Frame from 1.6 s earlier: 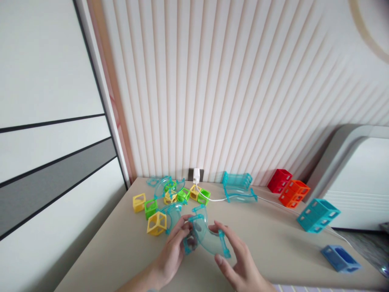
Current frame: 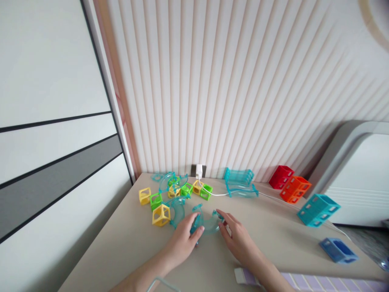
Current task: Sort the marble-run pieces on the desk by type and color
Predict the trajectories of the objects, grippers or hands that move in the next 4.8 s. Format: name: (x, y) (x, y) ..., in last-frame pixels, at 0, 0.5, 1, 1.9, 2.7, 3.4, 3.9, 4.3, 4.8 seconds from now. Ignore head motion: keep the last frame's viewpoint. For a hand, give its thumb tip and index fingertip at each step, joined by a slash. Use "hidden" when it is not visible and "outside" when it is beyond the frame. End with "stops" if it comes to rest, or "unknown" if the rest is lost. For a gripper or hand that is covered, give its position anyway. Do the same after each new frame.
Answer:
clear teal curved track: (197, 222) (196, 218) (196, 214) (195, 213) (188, 233) stops
yellow cube block: (198, 187) (198, 187) (198, 187) (203, 184) (194, 215) (183, 211) (182, 213) (141, 187) (149, 190)
green cube block: (206, 191) (206, 191) (206, 191) (211, 185) (208, 215) (219, 186) (209, 190) stops
left hand: (201, 226)/(200, 214) (202, 224)/(202, 212) (203, 227)/(206, 222) (199, 230)/(204, 226) (189, 217)/(193, 200) (180, 212)/(181, 198) (179, 213)/(180, 200) (145, 186)/(136, 182) (154, 189)/(148, 186)
right hand: (220, 222)/(214, 211) (220, 220)/(213, 210) (207, 185)/(208, 182) (209, 184)/(208, 179) (205, 206)/(195, 207) (222, 180)/(217, 178) (205, 185)/(207, 181) (187, 193)/(182, 192) (166, 220)/(162, 222)

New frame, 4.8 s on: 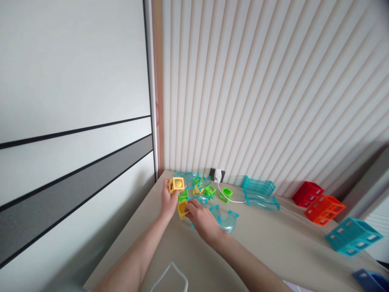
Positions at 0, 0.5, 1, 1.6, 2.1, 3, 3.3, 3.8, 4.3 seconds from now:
yellow cube block: (177, 185) (180, 190) (193, 198) (206, 216) (204, 216) (205, 218) (205, 221) (210, 225) (212, 232)
yellow cube block: (183, 210) (196, 198) (214, 196) (223, 224) (223, 219) (221, 223) (222, 228) (225, 232) (229, 240)
left hand: (180, 184)/(175, 181) (183, 189)/(180, 186) (194, 198)/(191, 195) (209, 214)/(207, 206) (208, 218)/(207, 211) (209, 222)/(210, 214) (210, 222)/(209, 216) (216, 227)/(215, 214) (217, 233)/(220, 226)
right hand: (188, 214)/(185, 215) (198, 197)/(200, 201) (216, 201)/(216, 202) (226, 223)/(220, 218) (221, 227)/(226, 207) (218, 231)/(220, 213) (222, 233)/(219, 218) (214, 236)/(217, 220) (218, 242)/(220, 223)

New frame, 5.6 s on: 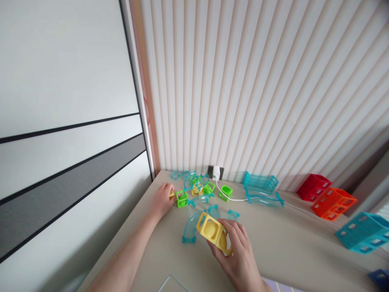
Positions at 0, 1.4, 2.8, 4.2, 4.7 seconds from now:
yellow cube block: (208, 227) (213, 222) (225, 211) (213, 218) (212, 216)
yellow cube block: (224, 240) (227, 236) (237, 225) (227, 232) (228, 226)
yellow cube block: (171, 194) (187, 203) (203, 218) (205, 236) (206, 235)
left hand: (175, 193)/(173, 193) (181, 194)/(185, 192) (207, 220)/(206, 209) (211, 227)/(212, 226) (211, 224)/(211, 223)
right hand: (212, 238)/(215, 222) (215, 234)/(220, 218) (226, 221)/(232, 208) (220, 234)/(220, 217) (220, 230)/(232, 208)

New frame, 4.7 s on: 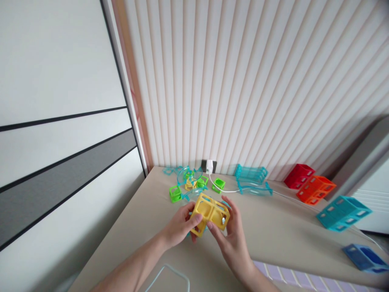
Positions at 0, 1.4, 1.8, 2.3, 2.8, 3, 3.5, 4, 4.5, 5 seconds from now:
yellow cube block: (220, 216) (227, 209) (227, 209) (226, 208) (225, 209) stops
yellow cube block: (198, 225) (206, 221) (207, 221) (206, 221) stops
left hand: (203, 215)/(204, 215) (182, 186)/(190, 186) (190, 184)/(192, 182) (189, 183)/(191, 184) (187, 182)/(189, 183) (188, 183)/(189, 183) (187, 181)/(190, 181) (189, 185)/(193, 184) (189, 184)/(196, 183) (191, 184)/(197, 180)
right hand: (212, 220)/(224, 199) (218, 212)/(228, 195) (219, 212)/(228, 195) (218, 212)/(227, 196) (217, 212)/(226, 196) stops

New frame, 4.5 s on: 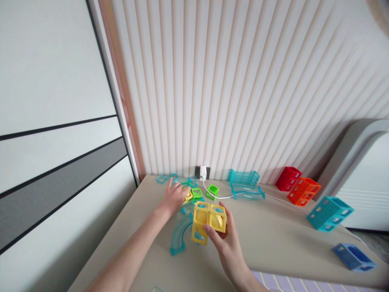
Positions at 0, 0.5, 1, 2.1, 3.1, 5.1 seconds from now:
yellow cube block: (202, 213) (202, 215) (200, 216) (206, 211) (209, 209) (213, 202)
yellow cube block: (218, 218) (217, 219) (216, 219) (222, 216) (224, 214) (226, 210)
yellow cube block: (199, 234) (199, 235) (199, 236) (202, 231) (205, 227) (209, 219)
left hand: (182, 193)/(190, 191) (184, 193)/(191, 188) (185, 192)/(188, 192) (188, 198)/(192, 201) (186, 201)/(194, 201) (187, 196)/(196, 195)
right hand: (209, 224)/(219, 204) (209, 224)/(219, 205) (208, 225)/(218, 206) (214, 218)/(221, 203) (217, 214)/(224, 201) (218, 212)/(217, 201)

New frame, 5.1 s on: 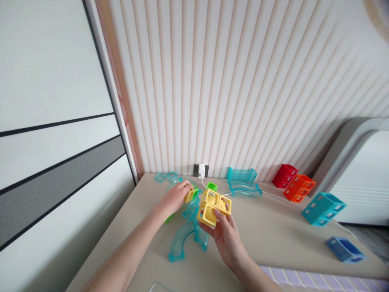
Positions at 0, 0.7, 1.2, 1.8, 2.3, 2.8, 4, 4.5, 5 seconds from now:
yellow cube block: (211, 199) (213, 168) (205, 171) (205, 172) (205, 180) (187, 193) (181, 194) (181, 196) (183, 197)
yellow cube block: (224, 206) (224, 176) (214, 176) (215, 179) (220, 184) (202, 194) (195, 191) (196, 193) (197, 194)
yellow cube block: (207, 215) (205, 181) (200, 181) (202, 183) hidden hidden (184, 211) stops
yellow cube block: (190, 195) (189, 192) (189, 191) (188, 185) (194, 200) (190, 209) (204, 216) (201, 214) (200, 212)
left hand: (185, 193)/(195, 192) (184, 191)/(194, 187) (184, 190)/(194, 186) (185, 180)/(191, 175) (194, 191)/(200, 172) (191, 201)/(181, 181) (180, 199)/(171, 185) (181, 200)/(173, 186) (183, 201)/(172, 187)
right hand: (216, 208)/(216, 198) (215, 177)/(219, 171) (205, 176)/(213, 173) (206, 180)/(214, 176) (211, 190)/(225, 173) (206, 214)/(215, 190) (210, 219)/(204, 207) (207, 217)/(205, 203) (212, 214)/(208, 199)

